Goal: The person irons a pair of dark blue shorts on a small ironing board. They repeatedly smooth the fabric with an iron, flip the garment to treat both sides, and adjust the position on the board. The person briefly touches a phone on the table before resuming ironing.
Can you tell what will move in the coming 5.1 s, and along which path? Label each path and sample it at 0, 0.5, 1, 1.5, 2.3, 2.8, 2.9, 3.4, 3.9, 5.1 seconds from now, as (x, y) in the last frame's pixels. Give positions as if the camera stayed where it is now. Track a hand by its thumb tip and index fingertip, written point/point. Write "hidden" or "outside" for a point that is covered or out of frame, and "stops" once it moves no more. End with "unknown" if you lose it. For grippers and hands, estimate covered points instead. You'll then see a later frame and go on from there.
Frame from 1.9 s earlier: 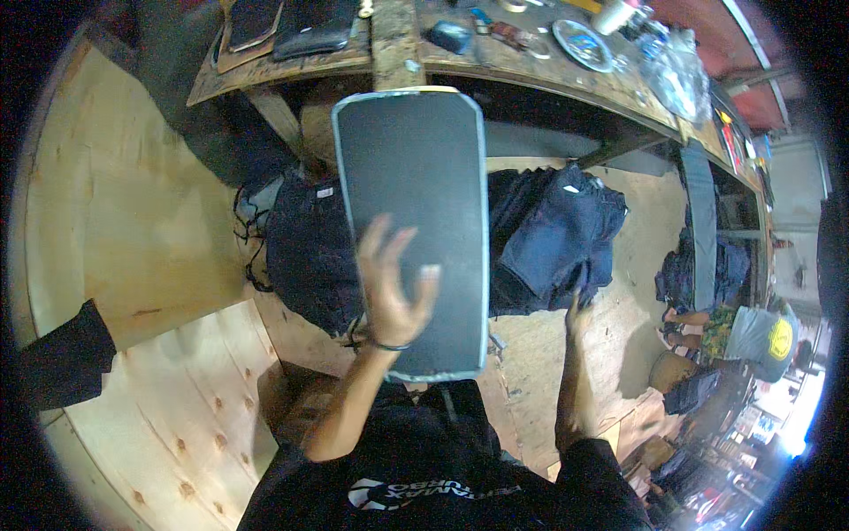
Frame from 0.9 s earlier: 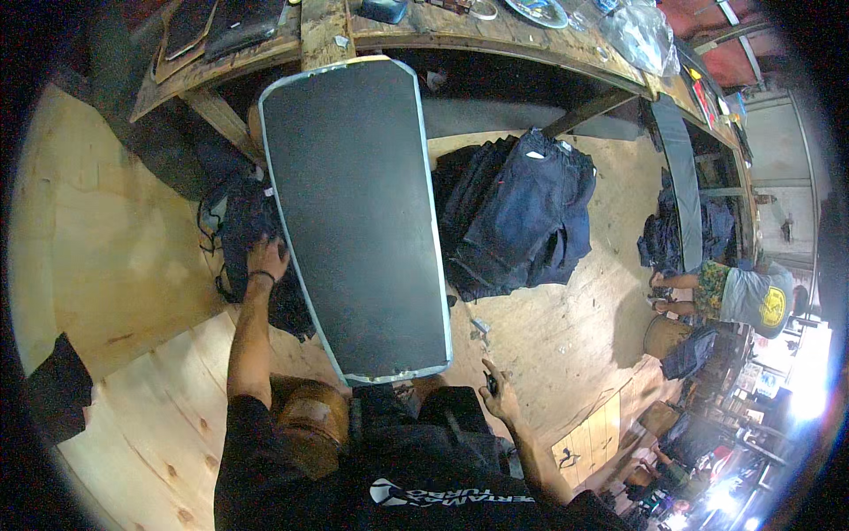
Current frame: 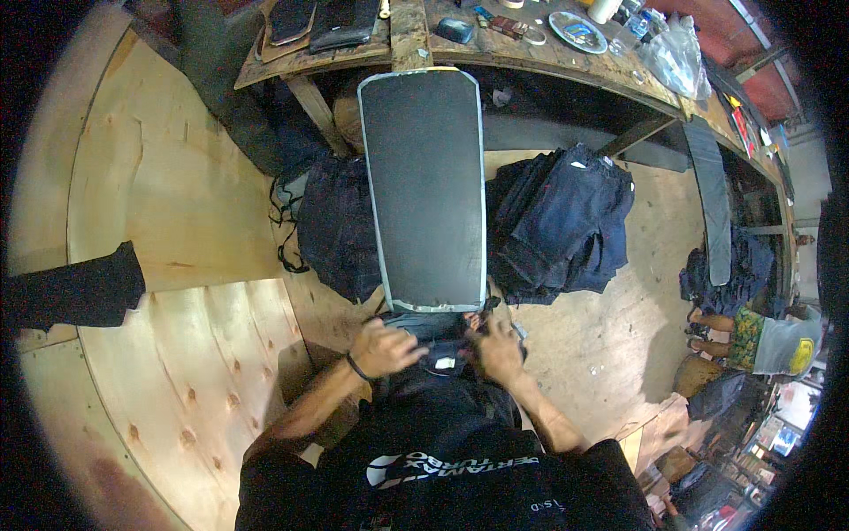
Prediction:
dark blue denim shorts with DIOR back pocket print: (432, 356) (431, 240) (430, 181) (415, 185) (424, 144) (421, 135) (421, 134) (424, 144) (419, 152) (419, 135)
small black smoothing block: (483, 332) (507, 246) (494, 211) (469, 175) (414, 253) (414, 225) (416, 189) (431, 177) (477, 109) (484, 67)
left hand: (422, 351)/(400, 347) (449, 238)/(444, 204) (465, 139)/(455, 99) (423, 115)/(407, 95) (455, 116)/(430, 85) (458, 113)/(430, 94) (458, 110)/(429, 93) (455, 107)/(422, 91) (449, 107)/(430, 78) (445, 97)/(382, 55)
right hand: (464, 353)/(468, 331) (488, 241)/(515, 225) (461, 192)/(488, 192) (437, 175)/(463, 176) (423, 253)/(384, 223) (429, 244)/(394, 225) (435, 234)/(399, 213) (437, 212)/(408, 199) (459, 126)/(458, 102) (474, 98)/(478, 66)

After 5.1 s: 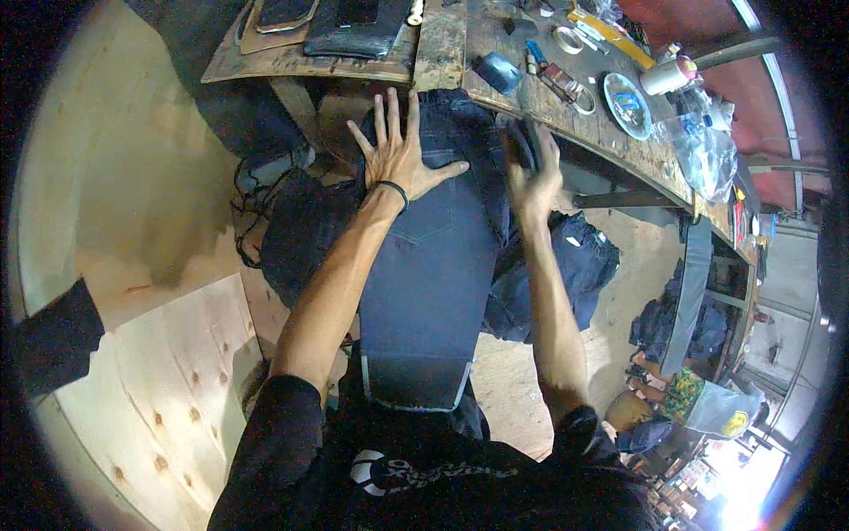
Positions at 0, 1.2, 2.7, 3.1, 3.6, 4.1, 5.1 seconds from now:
dark blue denim shorts with DIOR back pocket print: (427, 226) (431, 223) (432, 220) (432, 212) (432, 219) (427, 231) (401, 307)
small black smoothing block: (524, 146) (451, 292) (449, 308) (467, 310) (438, 228) (519, 216) (455, 339)
left hand: (465, 166)/(400, 87) (478, 143)/(455, 75) (473, 141)/(422, 67) (472, 142)/(441, 68) (480, 150)/(457, 79) (382, 219)/(347, 196) (418, 324)/(419, 270)
right hand: (499, 181)/(518, 142) (436, 345)/(412, 308) (449, 334)/(420, 302) (458, 329)/(442, 288) (431, 259)/(413, 222) (495, 220)/(506, 210) (448, 331)/(467, 306)

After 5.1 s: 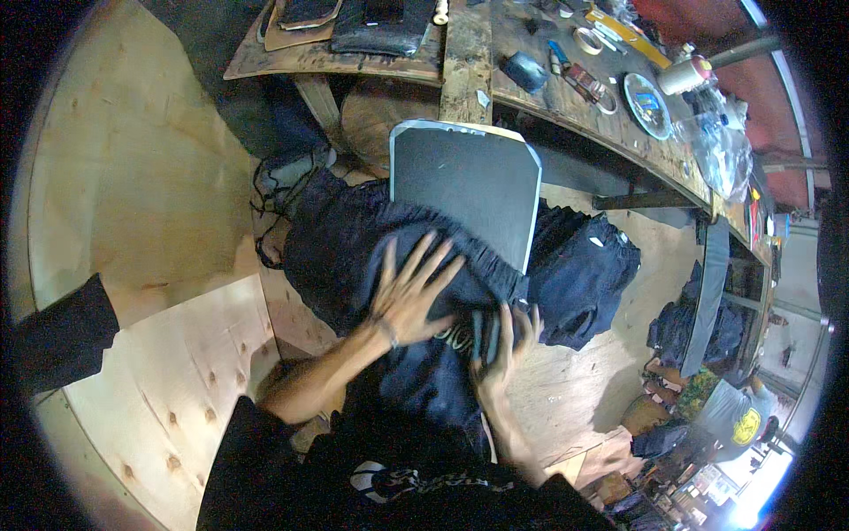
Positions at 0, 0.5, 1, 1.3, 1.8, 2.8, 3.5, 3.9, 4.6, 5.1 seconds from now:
dark blue denim shorts with DIOR back pocket print: (431, 305) (434, 222) (437, 220) (445, 235) (444, 229) hidden (439, 220) (449, 225) (464, 293) (453, 244)
small black smoothing block: (486, 337) (487, 266) (407, 334) (422, 360) (424, 378) (458, 300) (492, 244) (500, 197) (435, 281) (511, 174)
left hand: (447, 323)/(449, 268) (512, 207)/(531, 136) (524, 197)/(497, 161) (529, 187)/(497, 154) (523, 177)/(486, 142) unknown
right hand: (478, 330)/(499, 303) (481, 280)/(489, 236) (412, 331)/(387, 298) (428, 333)/(407, 295) (425, 390)/(413, 347) (458, 342)/(426, 310) (481, 232)/(474, 196) (501, 216)/(515, 176) (426, 284)/(438, 238) (506, 197)/(529, 158)

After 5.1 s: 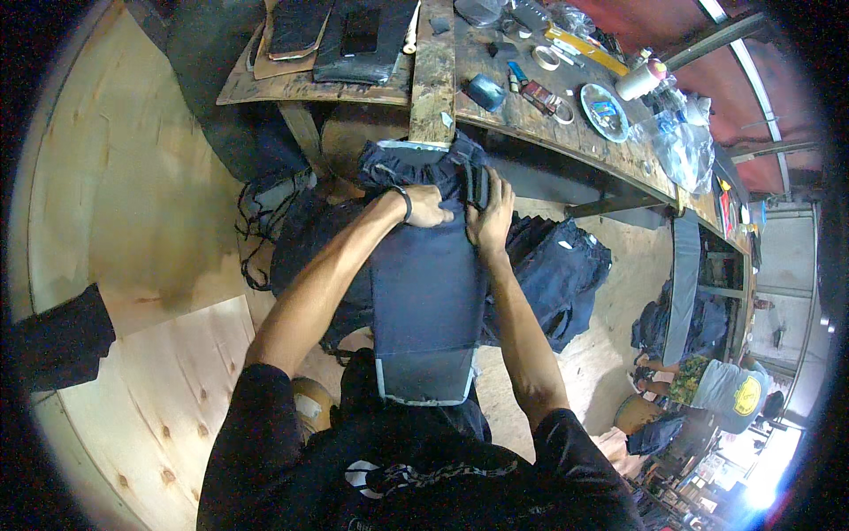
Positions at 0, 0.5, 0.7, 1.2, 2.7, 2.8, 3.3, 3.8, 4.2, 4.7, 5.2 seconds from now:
dark blue denim shorts with DIOR back pocket print: (427, 252) (426, 245) (438, 240) (436, 229) (439, 231) (434, 227) (428, 235) (436, 408) (588, 369) (566, 294) (538, 284)
small black smoothing block: (476, 186) (497, 191) (410, 338) (409, 329) (449, 341) (445, 355) (524, 183) (487, 413) (628, 392) (593, 314) (547, 267)
left hand: (459, 216)/(426, 213) (429, 182)/(402, 136) (452, 206)/(414, 132) (456, 195)/(403, 120) (451, 180)/(404, 107) (452, 182)/(406, 112) (399, 136)/(374, 122) (423, 446)/(412, 427) (558, 365)/(557, 322) (545, 313)/(557, 283) (522, 273)/(520, 239)
right hand: (473, 207)/(492, 170) (480, 213)/(503, 183) (430, 323)/(398, 285) (429, 338)/(383, 319) (445, 342)/(427, 309) (442, 337)/(412, 309) (496, 201)/(525, 178) (476, 404)/(482, 394) (622, 381)/(628, 376) (580, 301)/(602, 297) (536, 263)/(561, 257)

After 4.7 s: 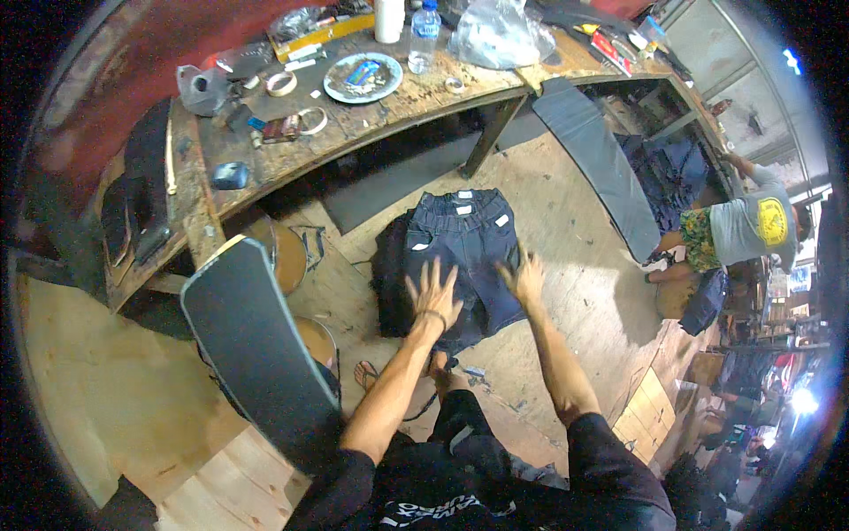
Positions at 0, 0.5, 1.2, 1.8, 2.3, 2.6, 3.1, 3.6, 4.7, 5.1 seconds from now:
dark blue denim shorts with white label: (251, 379) (251, 379) (266, 372) (279, 366) (332, 427) (385, 456) (404, 454) (332, 427) (288, 363) (294, 358)
small black smoothing block: (520, 265) (456, 248) (489, 246) hidden hidden hidden hidden (357, 379) (327, 309) (343, 355)
left hand: (459, 304)/(451, 266) (432, 272)/(409, 241) (394, 427)/(376, 422) (262, 343)/(239, 320) (343, 439)/(343, 424) (380, 474)/(371, 457) (380, 481)/(368, 466) (279, 408)/(257, 407) (282, 305)/(246, 278) (307, 338)/(284, 307)
right hand: (495, 263)/(520, 241) (443, 251)/(464, 228) (473, 253)/(496, 233) (471, 426)/(469, 414) (439, 450)/(431, 436) (412, 451)/(389, 442) (427, 440)/(409, 428) (355, 379)/(356, 364) (311, 319)/(326, 292) (318, 366)/(337, 333)

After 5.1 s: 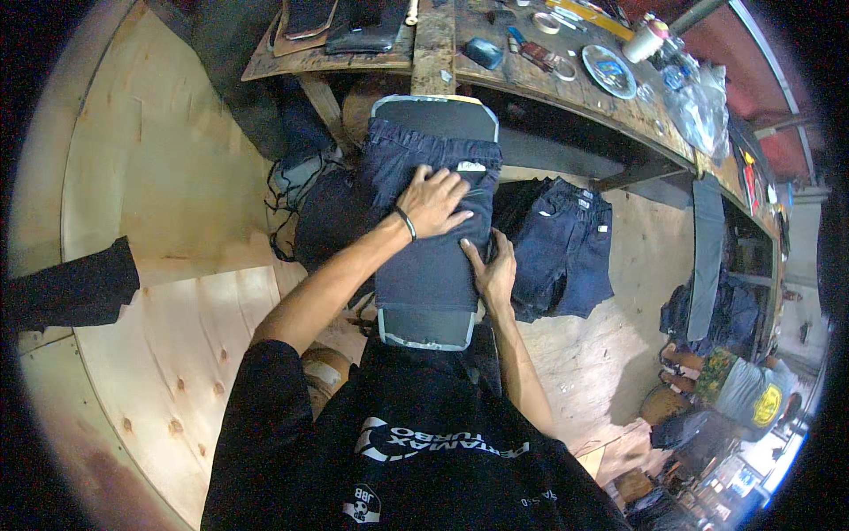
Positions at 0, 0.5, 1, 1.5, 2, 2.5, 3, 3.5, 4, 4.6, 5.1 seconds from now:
dark blue denim shorts with white label: (427, 226) (428, 231) (441, 229) (436, 223) (435, 226) (437, 225) (437, 228) (427, 244) (428, 247) (426, 245) (428, 225)
small black smoothing block: (488, 250) (483, 246) (409, 306) (408, 302) (433, 265) (443, 270) (462, 305) (503, 173) (496, 172) (495, 173) (506, 164)
left hand: (470, 216)/(463, 179) (452, 194)/(446, 186) (452, 190)/(423, 117) (452, 192)/(445, 123) (448, 186)/(438, 123) (442, 181)/(431, 117) (451, 182)/(434, 128) (449, 204)/(437, 191) (445, 235)/(441, 216) (423, 224)/(423, 212) (456, 198)/(433, 134)
right hand: (463, 244)/(492, 229) (461, 237)/(488, 228) (423, 317)/(404, 274) (410, 299)/(385, 263) (426, 310)/(407, 284) (439, 315)/(416, 285) (461, 310)/(454, 265) (477, 173)/(522, 162) (473, 172)/(514, 160) (472, 173)/(511, 165) (486, 163)/(520, 152)

